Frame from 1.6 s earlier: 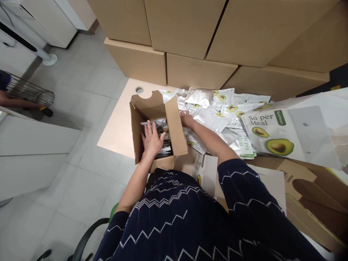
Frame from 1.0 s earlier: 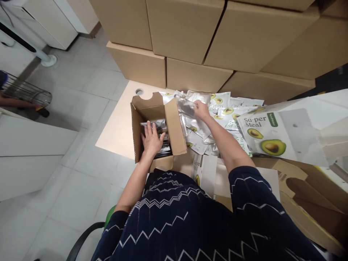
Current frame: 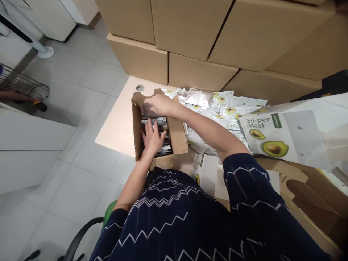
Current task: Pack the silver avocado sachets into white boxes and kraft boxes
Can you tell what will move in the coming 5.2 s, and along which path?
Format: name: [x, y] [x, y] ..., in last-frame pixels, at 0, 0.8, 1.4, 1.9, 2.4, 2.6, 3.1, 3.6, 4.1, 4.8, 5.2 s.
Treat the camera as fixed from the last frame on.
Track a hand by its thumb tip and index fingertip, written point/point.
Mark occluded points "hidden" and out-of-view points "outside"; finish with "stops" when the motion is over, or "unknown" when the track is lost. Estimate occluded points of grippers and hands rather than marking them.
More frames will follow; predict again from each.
silver avocado sachet: [149, 109] [152, 120] [154, 118] hidden hidden hidden hidden hidden hidden hidden hidden
silver avocado sachet: [199, 98] [199, 98] [199, 98] [198, 98] [200, 101] [203, 101] [199, 90] [165, 60] [160, 93] [150, 117] [154, 120]
right hand: [152, 109]/[148, 108] [151, 119]/[153, 121] [206, 88]/[203, 91] [203, 102]/[213, 99] [206, 105]/[209, 104] [207, 104]/[211, 101] [204, 91]/[210, 85] [177, 67]/[186, 61] [171, 95]/[171, 95] [158, 118]/[157, 118] [156, 120]/[157, 120]

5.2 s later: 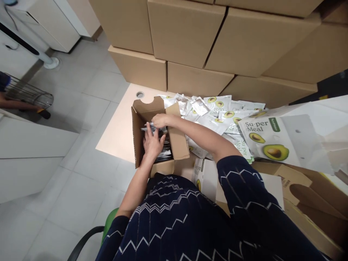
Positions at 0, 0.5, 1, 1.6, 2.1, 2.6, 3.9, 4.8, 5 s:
silver avocado sachet: hidden hidden hidden [183, 130] [199, 108] hidden [155, 125] hidden hidden
silver avocado sachet: hidden hidden hidden hidden hidden hidden hidden [196, 127] [194, 120]
right hand: [156, 126]/[157, 126] [167, 92]/[165, 95] [179, 131]/[175, 117] [182, 129]/[182, 125] [202, 108]/[204, 107] unknown

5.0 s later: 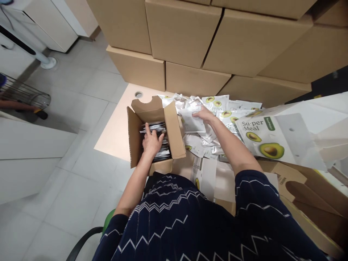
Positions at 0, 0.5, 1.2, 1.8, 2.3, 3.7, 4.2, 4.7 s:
kraft cardboard box: [155, 134] [155, 134] [155, 134] [155, 134] [155, 134] [151, 143] stops
silver avocado sachet: [192, 120] [191, 76] [143, 111] [148, 120] [149, 121] [161, 133] [161, 133] hidden
left hand: [162, 135]/[156, 133] [162, 134]/[156, 133] [159, 134]/[157, 132] [157, 135]/[156, 131] [158, 135]/[157, 132] [126, 138]/[120, 128] unknown
right hand: [191, 115]/[190, 110] [204, 67]/[199, 59] [152, 108]/[148, 107] [154, 118]/[154, 118] [155, 119]/[154, 119] [180, 129]/[179, 132] [174, 121]/[172, 118] [165, 130]/[164, 118]

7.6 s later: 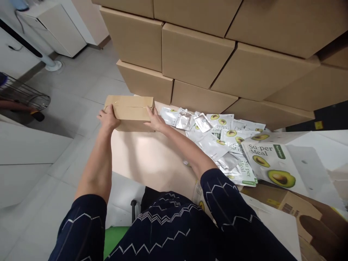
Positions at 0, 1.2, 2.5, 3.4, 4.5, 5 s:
white carton box: [202, 199] [202, 199] [162, 164] [148, 165] [148, 154] [151, 156]
left hand: [120, 124]/[111, 107] [186, 165]/[189, 160] [148, 204]/[163, 197] [154, 195]/[151, 180] [153, 183]/[153, 179] [152, 183]/[151, 183]
right hand: [144, 124]/[146, 107] [207, 143]/[206, 143] [181, 177]/[181, 172] [172, 175]/[166, 178] [180, 136]/[181, 128] unknown

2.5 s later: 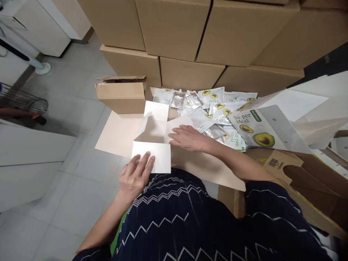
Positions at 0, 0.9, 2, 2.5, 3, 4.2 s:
white carton box: [156, 138] [144, 144] [143, 134] [146, 135] [146, 136] [155, 136]
silver avocado sachet: hidden hidden hidden hidden [185, 133] [160, 154]
left hand: [143, 167]/[155, 158] [152, 166]/[148, 154] [151, 158]/[151, 155] [150, 157]/[149, 157] [150, 157]/[149, 157] [160, 156]/[154, 146]
right hand: [171, 143]/[172, 141] [166, 147]/[161, 150] [174, 116]/[174, 108] unknown

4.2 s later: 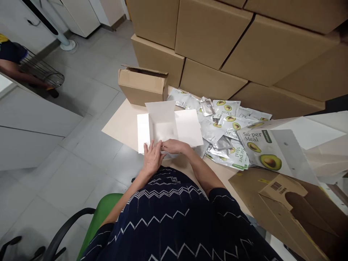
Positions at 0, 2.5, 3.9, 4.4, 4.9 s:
silver avocado sachet: hidden [209, 134] [164, 149] [168, 146] [168, 146]
right hand: [161, 148]/[163, 152] [211, 134]/[210, 136] [160, 146]/[165, 150] [197, 105]/[199, 103] [192, 114]/[191, 113]

